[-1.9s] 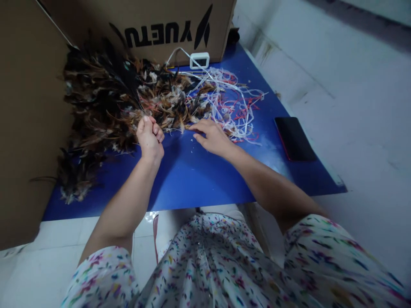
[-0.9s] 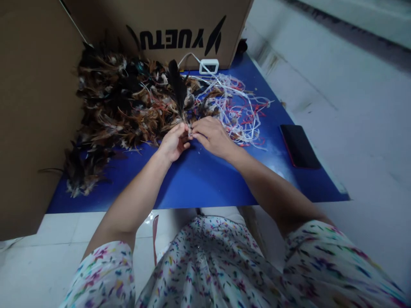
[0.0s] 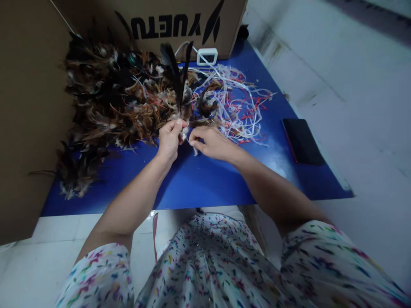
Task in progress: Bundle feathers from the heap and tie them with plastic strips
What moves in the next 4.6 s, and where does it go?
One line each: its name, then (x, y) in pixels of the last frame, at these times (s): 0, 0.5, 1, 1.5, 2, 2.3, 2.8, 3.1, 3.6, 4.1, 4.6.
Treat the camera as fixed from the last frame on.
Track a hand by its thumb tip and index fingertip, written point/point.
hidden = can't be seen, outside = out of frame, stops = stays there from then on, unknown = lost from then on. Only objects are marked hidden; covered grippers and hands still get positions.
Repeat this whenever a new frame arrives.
bunch of long black feathers: (178, 87) (187, 90) (179, 91) (172, 88) (173, 83) (181, 77) (183, 66) (187, 70) (176, 74) (172, 74) (188, 80)
left hand: (184, 115)/(185, 127) (187, 119)/(188, 130) (183, 117)/(185, 128) (176, 114)/(180, 124) (173, 111)/(175, 121) (172, 114)/(172, 120) (181, 113)/(184, 123) (188, 114)/(188, 126) (184, 111)/(184, 125) (184, 111)/(183, 124) (198, 118)/(193, 130)
right hand: (193, 142)/(192, 145) (188, 137)/(187, 141) (187, 139)/(192, 146) (193, 132)/(195, 135) (238, 120)/(230, 120) (239, 124)/(229, 125) (240, 137)/(238, 136) (225, 149)/(228, 147) (207, 135)/(202, 131) (189, 129)/(185, 122) (197, 151)/(192, 149)

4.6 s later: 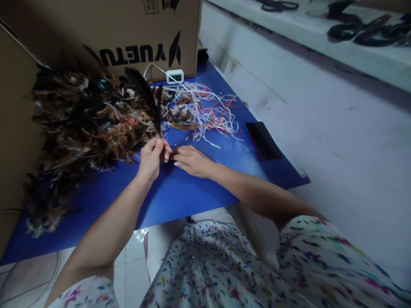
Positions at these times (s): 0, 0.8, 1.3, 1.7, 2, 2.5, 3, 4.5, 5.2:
bunch of long black feathers: (152, 104) (190, 117) (187, 116) (172, 109) (170, 108) (166, 109) (174, 114) (191, 128) (219, 162)
white plastic strip: (213, 145) (213, 145) (213, 145) (215, 142) (217, 140) (232, 90) (187, 137) (180, 147) (182, 153)
left hand: (166, 135)/(166, 146) (187, 154)/(186, 162) (186, 153)/(183, 161) (179, 147)/(177, 154) (177, 147)/(176, 153) (175, 145)/(175, 152) (178, 146)/(179, 155) (176, 150)/(177, 160) (184, 160)/(187, 164)
right hand: (174, 164)/(170, 162) (181, 149)/(185, 159) (184, 144)/(184, 149) (209, 142)/(212, 141) (214, 139)/(213, 140) (226, 115)/(228, 107) (191, 136)/(197, 141) (189, 148)/(186, 150) (184, 145)/(190, 148)

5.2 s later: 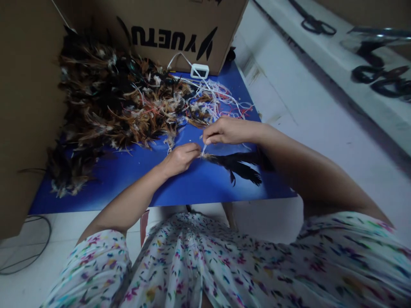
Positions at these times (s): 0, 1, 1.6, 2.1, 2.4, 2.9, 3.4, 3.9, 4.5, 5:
bunch of long black feathers: (231, 163) (211, 123) (215, 125) (219, 126) (206, 111) (206, 116) (206, 116) (207, 116) (209, 115) (203, 118)
white plastic strip: (204, 150) (196, 143) (195, 145) (196, 140) (194, 140) (192, 138) (194, 140) stops
left hand: (200, 156)/(201, 159) (193, 143)/(192, 149) (193, 147)/(192, 153) (196, 143)/(196, 150) (193, 139)/(192, 146) (190, 139)/(188, 149) (190, 141)/(189, 150) (190, 143)/(188, 151) (193, 141)/(183, 134) (191, 140)/(188, 144)
right hand: (205, 143)/(208, 146) (200, 146)/(196, 147) (197, 138)/(200, 144) (198, 127)/(202, 133) (194, 140)/(195, 142) (192, 142)/(192, 144) (191, 139)/(193, 145) (190, 139)/(195, 150) (195, 136)/(200, 145) (191, 141)/(197, 148)

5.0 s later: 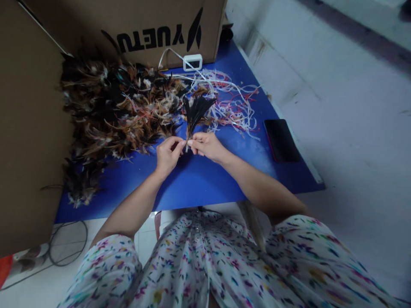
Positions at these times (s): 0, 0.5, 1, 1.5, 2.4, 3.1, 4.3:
bunch of long black feathers: (194, 115) (187, 119) (178, 122) (178, 131) (177, 132) (177, 132) (184, 135)
left hand: (186, 141)/(184, 145) (189, 146)/(188, 146) (188, 147)/(189, 148) (193, 148)/(191, 151) (196, 147)/(187, 148) (193, 147)/(189, 149) (194, 148)/(184, 148)
right hand: (183, 142)/(194, 148) (184, 144)/(192, 150) (184, 150)/(190, 151) (191, 147)/(192, 150) (195, 145)/(197, 148) (197, 142)/(193, 140) (194, 147)/(192, 150)

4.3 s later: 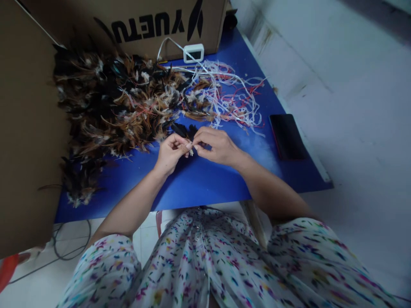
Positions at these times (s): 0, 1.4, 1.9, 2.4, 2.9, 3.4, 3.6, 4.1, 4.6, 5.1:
bunch of long black feathers: (185, 133) (199, 121) (197, 119) (198, 117) (201, 115) (201, 115) (199, 116) (194, 116) (196, 117) (192, 106)
left hand: (195, 146)/(185, 146) (194, 145)/(180, 144) (188, 144)/(181, 144) stops
right hand: (196, 145)/(193, 148) (192, 144)/(193, 145) (191, 146)/(192, 146) (191, 142)/(190, 140) (190, 142)/(189, 140) (191, 143)/(186, 143) (191, 142)/(188, 143) (194, 140)/(192, 140) (198, 137)/(195, 137) (199, 136)/(196, 136)

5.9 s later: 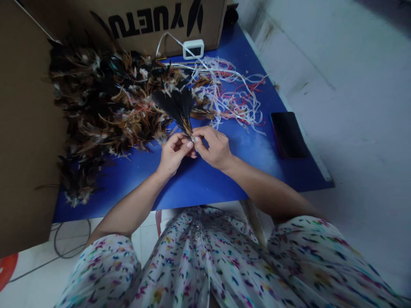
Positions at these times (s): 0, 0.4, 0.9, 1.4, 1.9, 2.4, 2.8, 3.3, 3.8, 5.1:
bunch of long black feathers: (179, 110) (182, 109) (181, 103) (184, 103) (187, 101) (185, 103) (185, 102) (181, 102) (183, 103) (44, 157)
white plastic strip: (193, 139) (193, 140) (192, 139) (192, 140) (191, 139) (192, 139) (191, 139) (191, 139) (189, 138) (68, 184)
left hand: (194, 143)/(188, 142) (194, 145)/(188, 141) (195, 146)/(187, 140) (198, 145)/(191, 142) (193, 140)/(189, 142) (192, 140)/(188, 143) (192, 140)/(185, 142) (195, 142)/(186, 140) (194, 142)/(188, 140) (74, 189)/(68, 186)

